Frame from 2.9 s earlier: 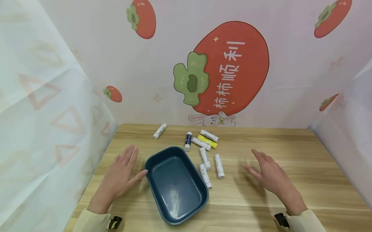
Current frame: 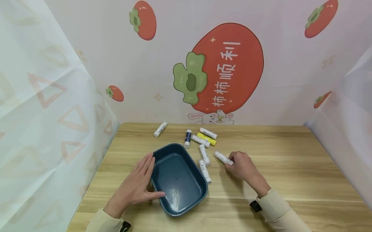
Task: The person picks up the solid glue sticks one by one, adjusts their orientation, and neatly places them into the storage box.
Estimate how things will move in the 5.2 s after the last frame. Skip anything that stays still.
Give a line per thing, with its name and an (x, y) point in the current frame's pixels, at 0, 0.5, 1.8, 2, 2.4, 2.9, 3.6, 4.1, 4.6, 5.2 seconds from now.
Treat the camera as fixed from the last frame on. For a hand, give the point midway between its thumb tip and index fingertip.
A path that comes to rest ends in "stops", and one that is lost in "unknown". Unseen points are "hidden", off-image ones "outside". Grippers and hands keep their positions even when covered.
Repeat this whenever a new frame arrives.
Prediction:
white glue stick: (224, 159) (225, 158) (208, 166) (202, 174) (194, 187) (187, 199) (187, 205) (187, 206) (190, 207) (193, 207)
right hand: (226, 165) (226, 162) (210, 167) (203, 174) (194, 186) (185, 195) (186, 201) (187, 203) (183, 194) (202, 165)

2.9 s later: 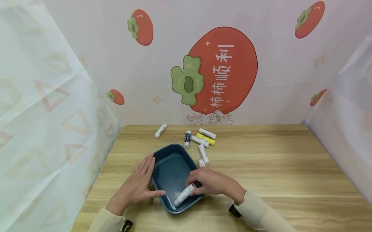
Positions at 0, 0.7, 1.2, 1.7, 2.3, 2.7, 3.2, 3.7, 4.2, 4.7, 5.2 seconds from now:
dark teal storage box: (178, 178) (178, 178) (178, 178) (178, 179) (178, 179) (178, 179) (178, 179) (178, 178) (178, 178) (178, 175) (177, 170)
white glue stick: (203, 168) (203, 168) (203, 168) (203, 168) (203, 168) (203, 168) (205, 170) (205, 170) (208, 171) (214, 161) (206, 158)
right hand: (185, 193) (186, 199) (187, 201) (183, 192) (200, 163) (205, 168) (205, 175) (205, 178) (210, 175) (215, 162) (209, 159)

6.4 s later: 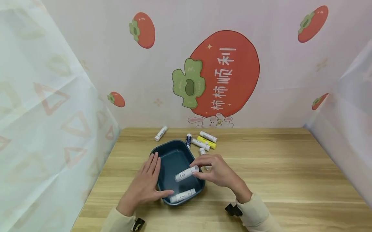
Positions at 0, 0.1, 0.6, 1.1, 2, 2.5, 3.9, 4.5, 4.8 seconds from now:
white glue stick: (187, 173) (186, 175) (181, 184) (181, 188) (179, 190) (179, 191) (178, 187) stops
right hand: (189, 172) (187, 173) (180, 182) (181, 187) (182, 189) (182, 189) (196, 167) (205, 163) (205, 164)

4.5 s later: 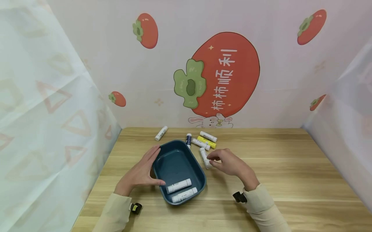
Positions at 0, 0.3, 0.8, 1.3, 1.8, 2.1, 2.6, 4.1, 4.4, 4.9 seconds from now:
white glue stick: (205, 158) (205, 158) (205, 158) (205, 158) (205, 157) (204, 155) (204, 148) (186, 162) (184, 155) (188, 154)
left hand: (159, 166) (158, 169) (159, 176) (158, 176) (157, 176) (157, 176) (167, 163) (182, 164) (181, 157) (184, 157)
right hand: (206, 162) (206, 163) (209, 161) (202, 158) (203, 163) (205, 163) (204, 152) (194, 160) (196, 159) (190, 153)

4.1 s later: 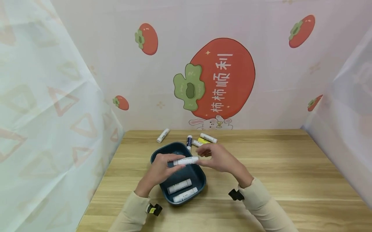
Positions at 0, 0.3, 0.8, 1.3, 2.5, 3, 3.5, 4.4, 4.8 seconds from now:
white glue stick: (186, 161) (184, 154) (188, 154) (189, 159) (181, 157) (182, 162) (178, 174) (178, 181) (178, 183)
left hand: (182, 163) (181, 157) (184, 156) (185, 155) (169, 154) (163, 163) (162, 173) (160, 174) unknown
right hand: (193, 160) (196, 158) (189, 153) (185, 159) (185, 160) (185, 164) (179, 172) (179, 180) (181, 184)

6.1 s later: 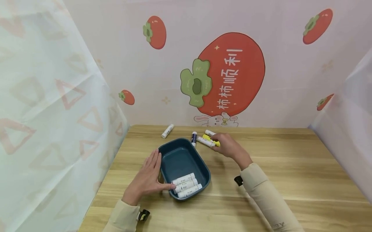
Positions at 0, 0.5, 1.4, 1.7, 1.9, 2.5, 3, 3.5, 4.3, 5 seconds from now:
white glue stick: (206, 142) (206, 142) (208, 140) (208, 140) (208, 140) (208, 136) (203, 138) (193, 148) (182, 170) (180, 173)
right hand: (208, 145) (208, 146) (208, 146) (209, 146) (209, 145) (211, 140) (206, 142) (197, 150) (184, 168) (182, 172)

